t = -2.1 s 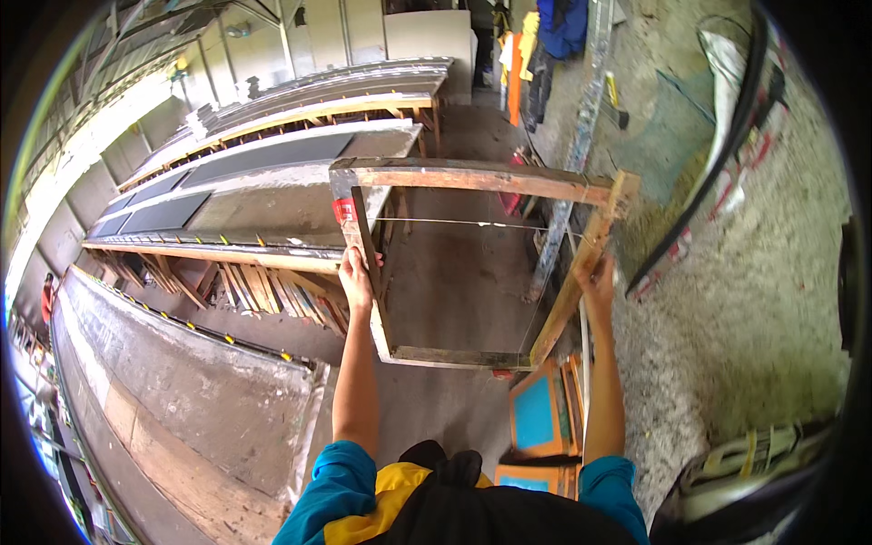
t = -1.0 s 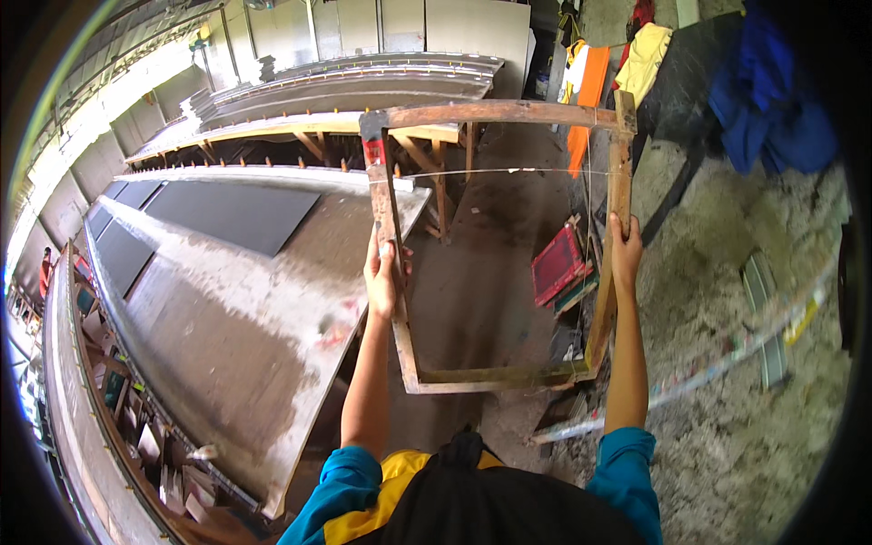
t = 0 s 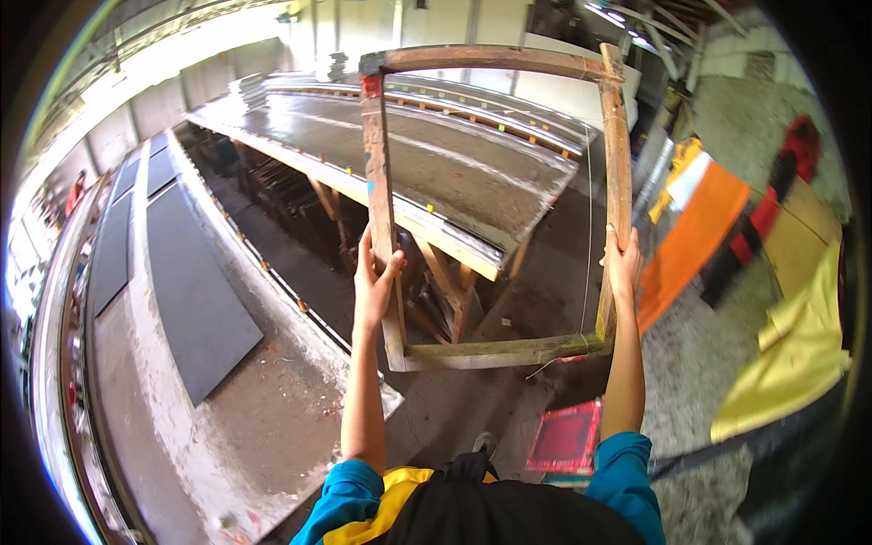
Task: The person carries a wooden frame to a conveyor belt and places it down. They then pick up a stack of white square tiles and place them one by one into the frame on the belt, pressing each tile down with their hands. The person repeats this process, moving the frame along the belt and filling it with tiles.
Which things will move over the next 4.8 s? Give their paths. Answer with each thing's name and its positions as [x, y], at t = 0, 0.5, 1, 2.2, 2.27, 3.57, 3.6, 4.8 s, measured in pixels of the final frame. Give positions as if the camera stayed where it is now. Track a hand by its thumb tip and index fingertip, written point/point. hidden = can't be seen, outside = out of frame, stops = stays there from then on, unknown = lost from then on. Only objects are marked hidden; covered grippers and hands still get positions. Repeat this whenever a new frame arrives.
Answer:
rectangular wooden frame: [496, 211] [423, 153] [292, 170] [231, 127] [230, 129] [197, 117] [196, 116] [186, 114]
left hand: [400, 253]/[373, 225] [346, 214]/[316, 204] [251, 247]/[220, 236] [202, 157]/[190, 149] [201, 156]/[189, 149] [179, 134]/[172, 132] [178, 134]/[171, 132] [175, 127]/[169, 127]
right hand: [610, 225]/[620, 228] [503, 152]/[508, 158] [361, 144]/[364, 147] [270, 116]/[274, 115] [267, 116]/[271, 116] [219, 105]/[222, 106] [218, 105]/[221, 106] [203, 105]/[206, 105]

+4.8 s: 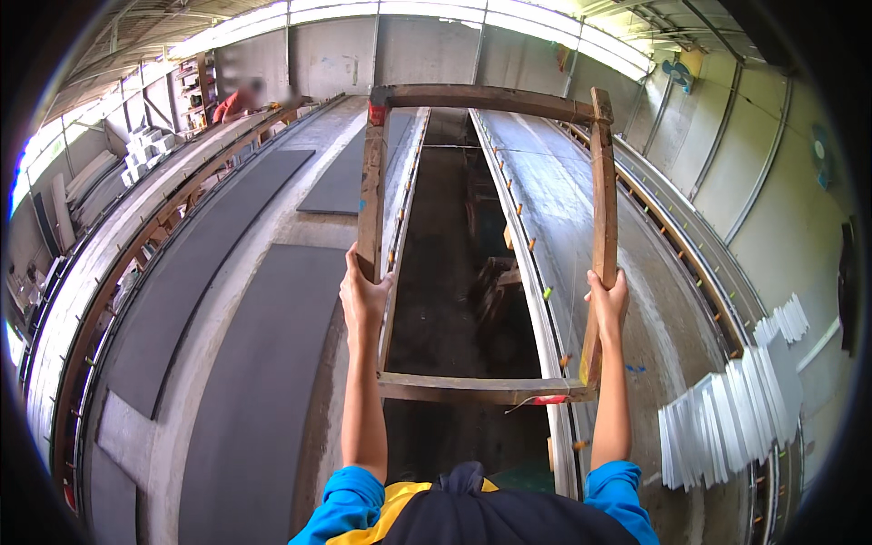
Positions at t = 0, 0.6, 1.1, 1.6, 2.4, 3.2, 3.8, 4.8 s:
rectangular wooden frame: [486, 243] [489, 161] [471, 132] [456, 108] [456, 89] [465, 80] [457, 73] [488, 74]
left hand: [390, 274]/[358, 247] [426, 171]/[410, 156] [423, 139]/[415, 135] [416, 118]/[411, 116] [432, 94]/[429, 94] [444, 85]/[443, 84] [441, 80]/[440, 79] [477, 80]/[477, 80]
right hand: [591, 269]/[600, 273] [559, 183]/[564, 188] [523, 143]/[528, 147] [499, 112]/[505, 116] [489, 94]/[494, 95] [491, 85]/[495, 81] [482, 79]/[484, 72] [488, 93]/[493, 96]

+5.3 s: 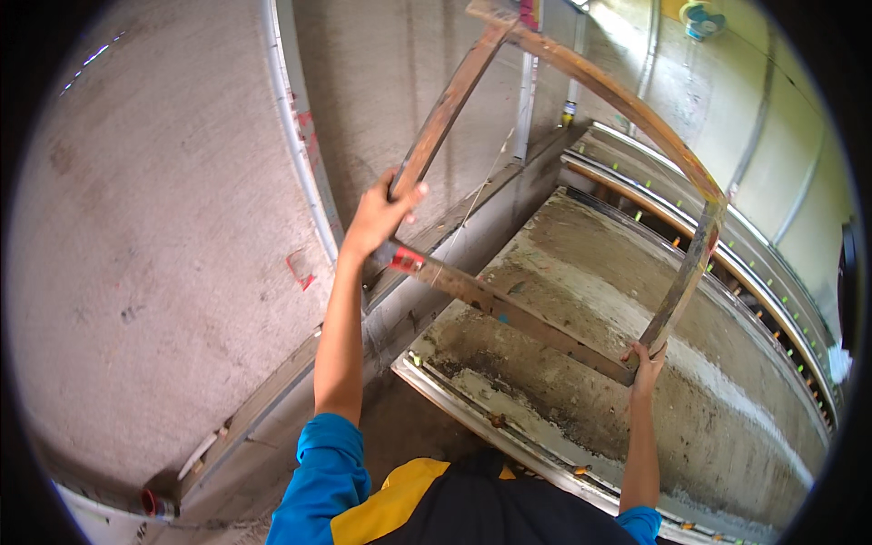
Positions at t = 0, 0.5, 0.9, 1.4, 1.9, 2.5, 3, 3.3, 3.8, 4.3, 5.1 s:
rectangular wooden frame: [548, 198] [596, 168] [553, 173] [548, 269] [550, 308] [554, 322] [570, 323] [570, 323] [570, 323] hidden hidden
left hand: [424, 187]/[403, 178] [461, 229]/[465, 238] [494, 255]/[482, 255] [375, 191]/[423, 208] [468, 304]/[463, 286] [471, 315]/[471, 287] [674, 380]/[691, 346] [731, 516]/[735, 513] outside outside outside
right hand: [638, 342]/[655, 329] [757, 313]/[737, 264] [593, 258]/[609, 262] [644, 327]/[647, 330] [622, 346]/[621, 349] [613, 363]/[636, 355] [680, 437]/[691, 408] outside outside outside outside

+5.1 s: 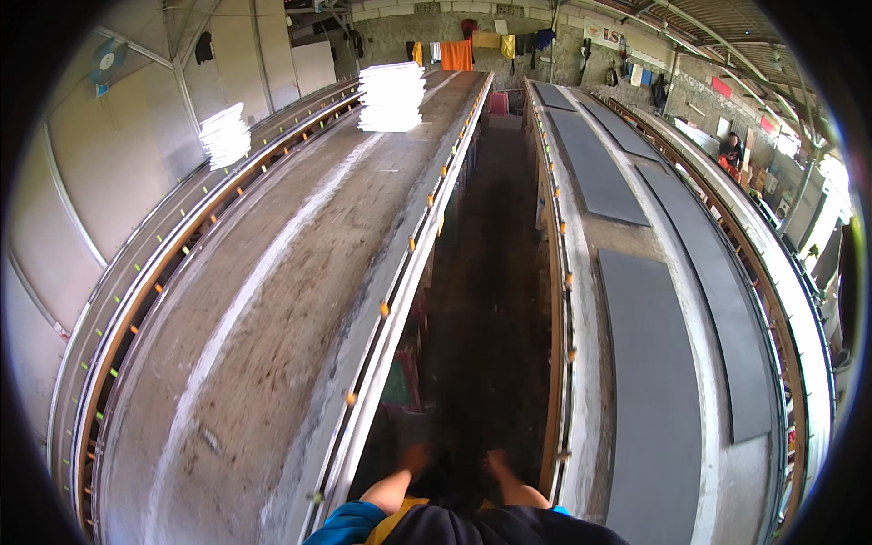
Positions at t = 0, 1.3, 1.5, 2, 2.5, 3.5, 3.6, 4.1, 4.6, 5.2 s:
small stack of white tiles: [391, 75] [391, 75] [391, 75] [391, 75] [391, 75] [389, 75] [390, 74] [393, 72] [404, 64] [428, 94]
single white tile: hidden [387, 69] [387, 69] [387, 69] [387, 69] [387, 68] [388, 67] [391, 65] [402, 57] [427, 90]
left hand: [431, 449]/[430, 448] [473, 241]/[472, 243] [480, 217]/[479, 218] [494, 120]/[496, 121] [405, 89]/[397, 92] [387, 80]/[376, 89] [388, 78]/[377, 87] [393, 78]/[386, 86] [409, 72]/[399, 74] [454, 91]/[439, 107]
right hand: [486, 451]/[482, 453] [523, 248]/[520, 251] [520, 227]/[518, 229] [500, 117]/[496, 118] [430, 78]/[422, 82] [407, 67]/[397, 76] [408, 66]/[397, 76] [408, 65]/[398, 74] [420, 56]/[406, 64] [418, 90]/[402, 99]

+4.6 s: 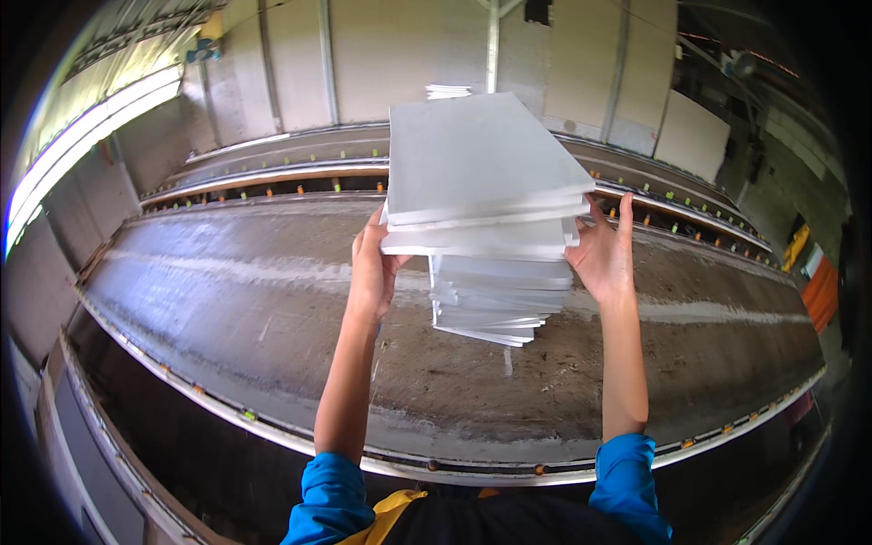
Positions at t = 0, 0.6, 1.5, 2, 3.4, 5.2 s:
small stack of white tiles: [484, 184] [215, 319] [112, 362] [102, 329] [98, 272] [118, 270]
single white tile: [480, 153] [202, 312] [104, 358] [96, 324] [93, 268] [108, 256]
left hand: [384, 224]/[403, 207] [165, 366]/[171, 349] [98, 392]/[91, 383] [89, 350]/[84, 344] [87, 280]/[89, 274] [104, 266]/[107, 263]
right hand: [628, 197]/[577, 196] [288, 295]/[286, 279] [133, 336]/[137, 327] [121, 310]/[124, 302] [103, 266]/[111, 261] [112, 259]/[120, 254]

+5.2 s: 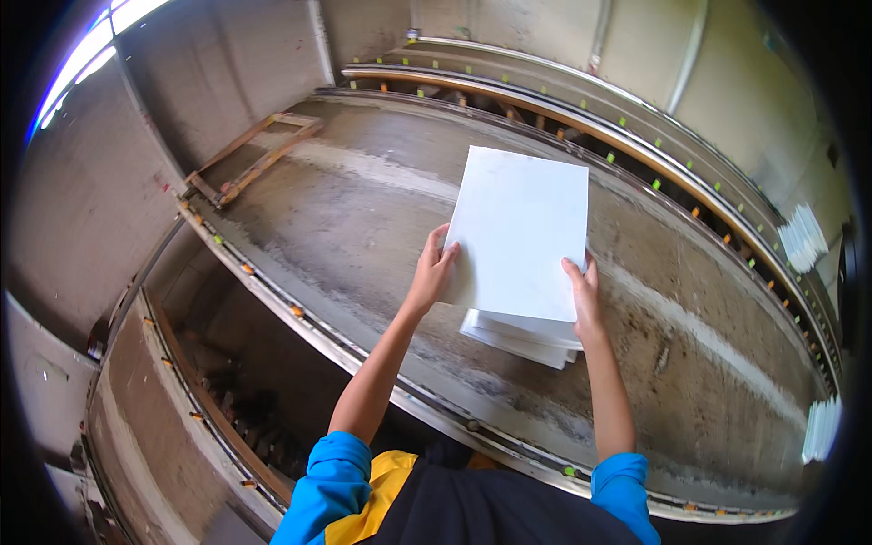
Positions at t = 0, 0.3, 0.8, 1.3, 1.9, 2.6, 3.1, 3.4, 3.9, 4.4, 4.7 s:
rectangular wooden frame: [256, 155] [256, 155] [256, 155] [256, 155] [256, 155] [256, 155] [256, 155] [258, 174] [271, 184] [254, 170] [243, 177]
single white tile: [518, 234] [333, 205] [190, 216] [195, 173] [239, 154] [306, 201] [291, 193] stops
left hand: [454, 244]/[446, 227] [289, 241]/[289, 222] [179, 244]/[178, 236] [181, 197]/[171, 197] [221, 162]/[230, 163] [291, 193]/[299, 180] [252, 171]/[263, 161] [207, 168]/[208, 161] [223, 176]/[223, 171] [205, 168]/[204, 165] [191, 176]/[190, 170]
right hand: [559, 261]/[573, 247] [387, 211]/[394, 203] [231, 198]/[234, 198] [220, 184]/[228, 177] [275, 142]/[274, 148] [324, 216]/[350, 220] [295, 181]/[312, 171] [259, 181]/[282, 171] [282, 185]/[299, 177] [261, 162]/[265, 165] [253, 166]/[260, 165]

